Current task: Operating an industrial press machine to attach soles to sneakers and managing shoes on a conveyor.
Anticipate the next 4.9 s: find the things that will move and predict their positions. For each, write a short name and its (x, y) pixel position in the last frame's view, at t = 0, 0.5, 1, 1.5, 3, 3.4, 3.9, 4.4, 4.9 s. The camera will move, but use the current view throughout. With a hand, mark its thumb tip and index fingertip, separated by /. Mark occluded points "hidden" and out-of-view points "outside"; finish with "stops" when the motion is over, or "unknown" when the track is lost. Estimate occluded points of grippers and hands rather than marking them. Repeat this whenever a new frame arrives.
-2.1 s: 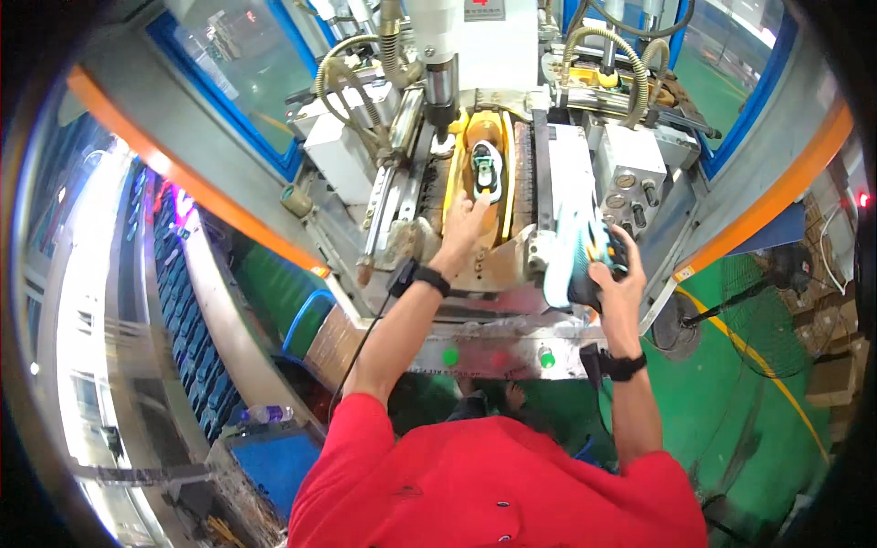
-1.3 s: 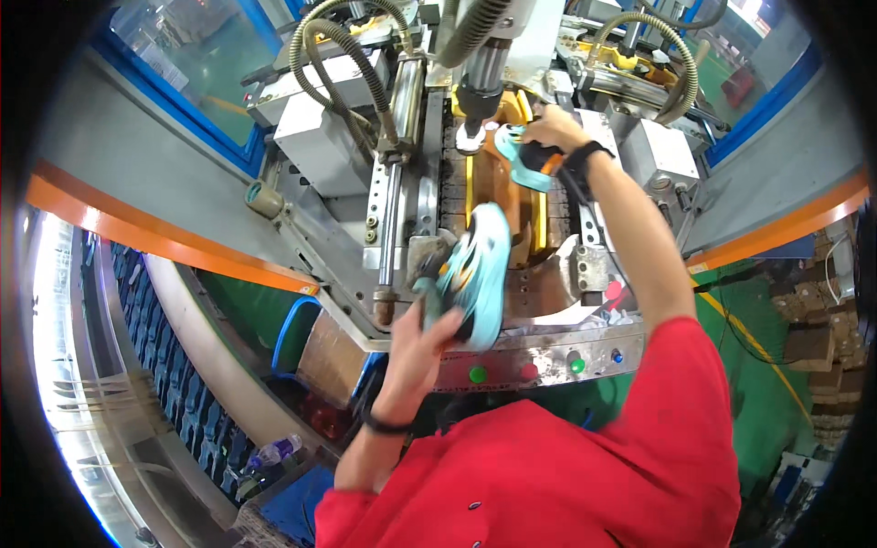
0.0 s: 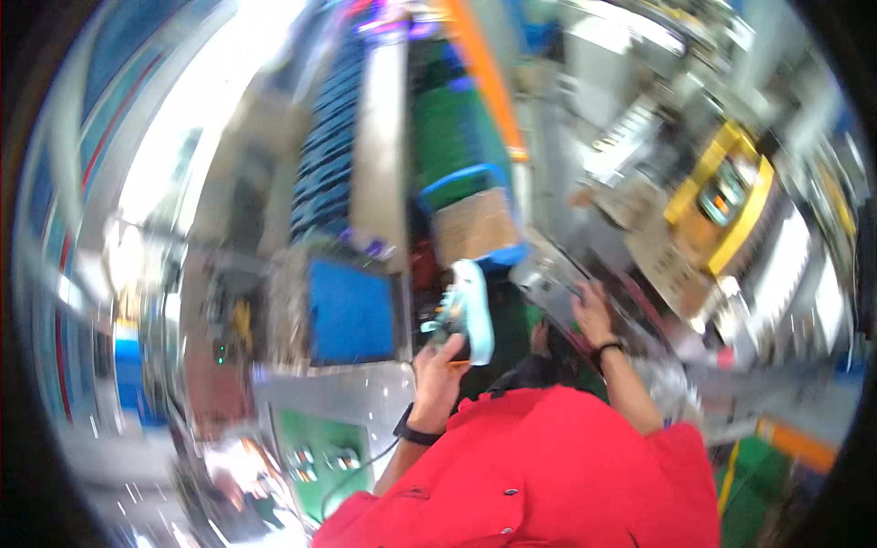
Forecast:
mint and black sneaker: (462, 315) (393, 395) (309, 429) (294, 442) stops
mint and black sneaker: hidden (174, 287) (174, 287) (169, 295) (747, 352) (790, 401) (741, 202) (725, 171) (712, 208)
mint and black sneaker: hidden hidden hidden hidden (748, 227) (729, 187) (633, 237) (473, 279) (445, 356)
left hand: (454, 337)/(456, 334) (411, 392)/(414, 391) (319, 424)/(325, 425) (314, 423)/(309, 430) (712, 237)/(696, 216) (723, 207)/(713, 185) (603, 253)/(609, 237) (460, 305)/(462, 296) (440, 372)/(448, 364)
right hand: (575, 298)/(579, 283) (468, 223)/(468, 220) (178, 265)/(168, 246) (170, 299)/(155, 288) (742, 371)/(765, 354) (784, 424)/(802, 422) (747, 188)/(757, 194) (690, 201)/(703, 182) (582, 289)/(580, 278)

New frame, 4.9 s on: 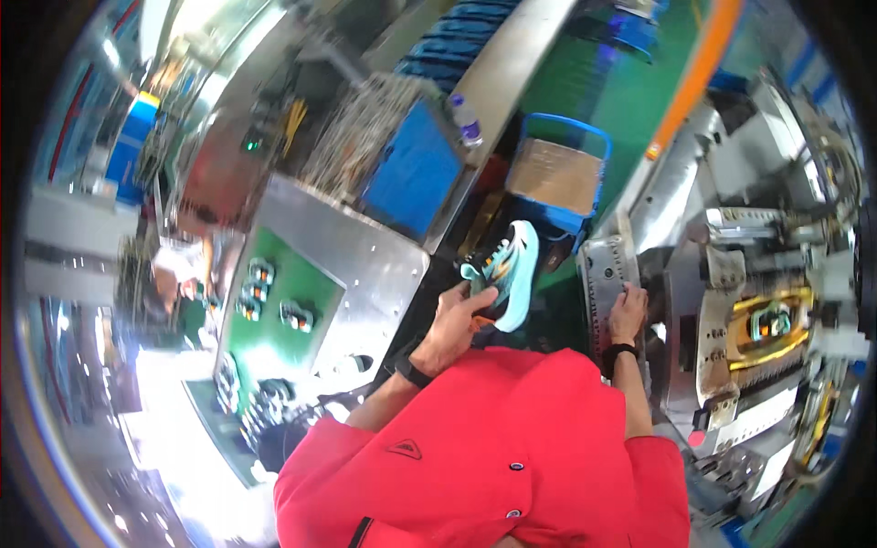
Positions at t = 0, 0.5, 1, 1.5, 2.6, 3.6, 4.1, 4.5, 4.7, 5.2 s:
mint and black sneaker: (504, 275) (353, 292) (256, 259) hidden hidden (262, 234) stops
left hand: (492, 289)/(500, 285) (360, 293)/(364, 296) (268, 261)/(268, 268) (151, 298)/(156, 234) (262, 131)/(270, 65) (392, 147)/(385, 145) (393, 152)/(393, 154) (386, 163)/(401, 176) (385, 171)/(409, 179) (392, 172)/(389, 159)
right hand: (623, 296)/(627, 286) (524, 155)/(528, 139) (437, 68)/(449, 62) (418, 68)/(437, 77) (391, 86)/(406, 94) stops

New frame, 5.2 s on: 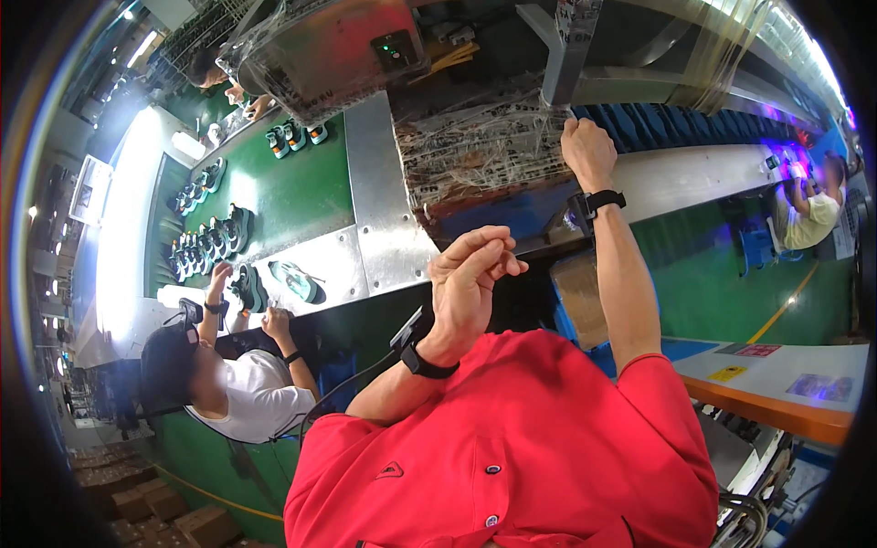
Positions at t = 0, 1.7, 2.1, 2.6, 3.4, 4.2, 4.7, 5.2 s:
left hand: (493, 243)/(503, 227) outside/(699, 532) outside outside unknown
right hand: (572, 119)/(579, 136) (549, 121)/(565, 128) (542, 122)/(559, 128) (551, 134)/(570, 136) (545, 127)/(561, 129) (559, 136)/(577, 136) (568, 139)/(583, 129) (574, 152)/(591, 146)

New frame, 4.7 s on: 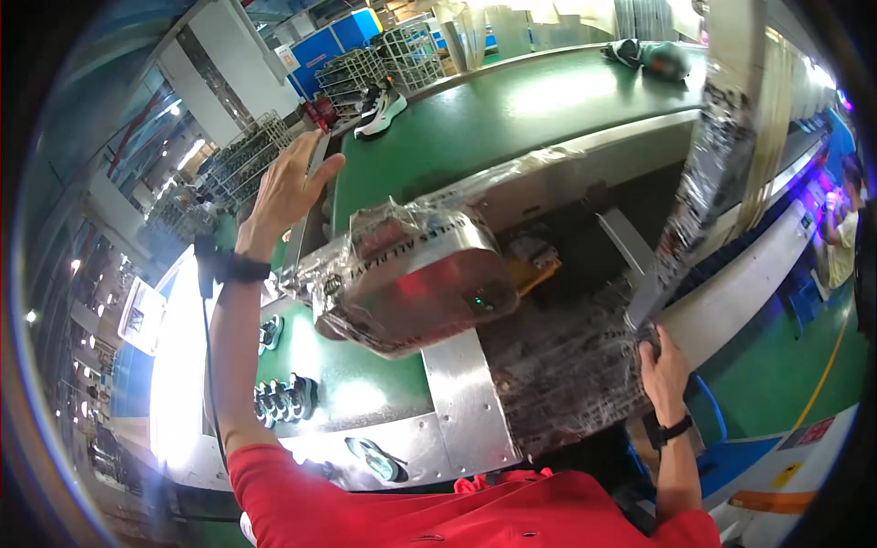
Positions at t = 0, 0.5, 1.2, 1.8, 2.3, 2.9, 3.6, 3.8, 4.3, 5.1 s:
mint and black sneaker: (381, 111) (378, 110) (445, 124) (600, 388) (590, 376) (621, 368) hidden hidden hidden hidden
left hand: (341, 160)/(316, 130) (384, 127)/(354, 113) (410, 186)/(406, 115) (562, 390)/(586, 346) (571, 394)/(565, 338) (555, 377)/(559, 341) unknown
right hand: (647, 344)/(660, 326) (652, 355)/(667, 341) (643, 346)/(666, 325) (611, 423)/(645, 379) (592, 393)/(604, 354) (608, 401)/(645, 385) unknown

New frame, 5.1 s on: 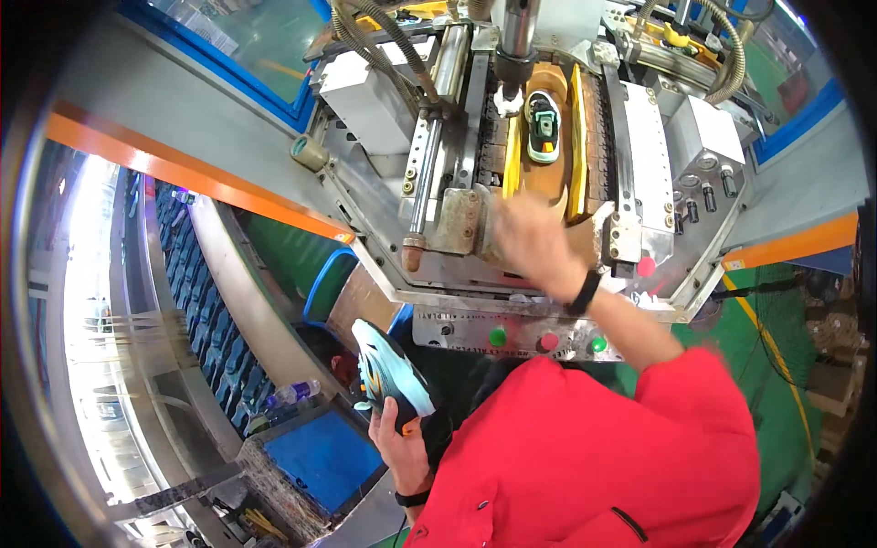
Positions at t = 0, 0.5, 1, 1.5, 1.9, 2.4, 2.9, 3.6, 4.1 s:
mint and black sneaker: (391, 377) (423, 390) (422, 391) (425, 392) (520, 352) (589, 350) (562, 352) (520, 411) (432, 479)
left hand: (387, 400)/(386, 388) (416, 417)/(414, 407) (420, 416)/(416, 401) (429, 425)/(422, 412) (496, 377)/(488, 368) (554, 373)/(539, 363) (527, 370)/(521, 356) (510, 434)/(501, 406) (443, 481)/(441, 470)
right hand: (505, 219)/(506, 207) (480, 325)/(475, 320) outside outside unknown

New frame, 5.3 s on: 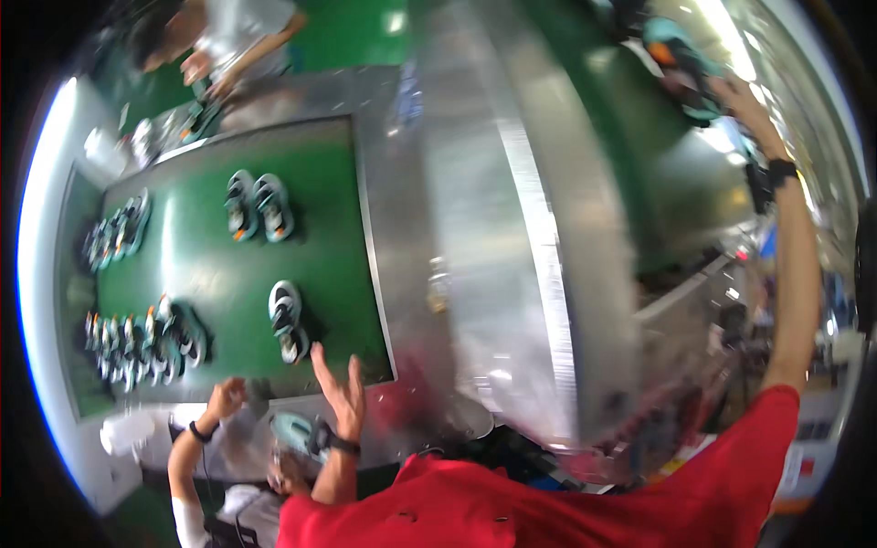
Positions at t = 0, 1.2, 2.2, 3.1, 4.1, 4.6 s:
mint and black sneaker: (685, 71) outside outside outside stops
left hand: (353, 362)/(320, 348) outside outside (602, 540)/(596, 537) (582, 547)/(578, 543) (539, 537)/(537, 528)
right hand: (710, 83)/(710, 78) outside outside (567, 538)/(569, 538) outside unknown

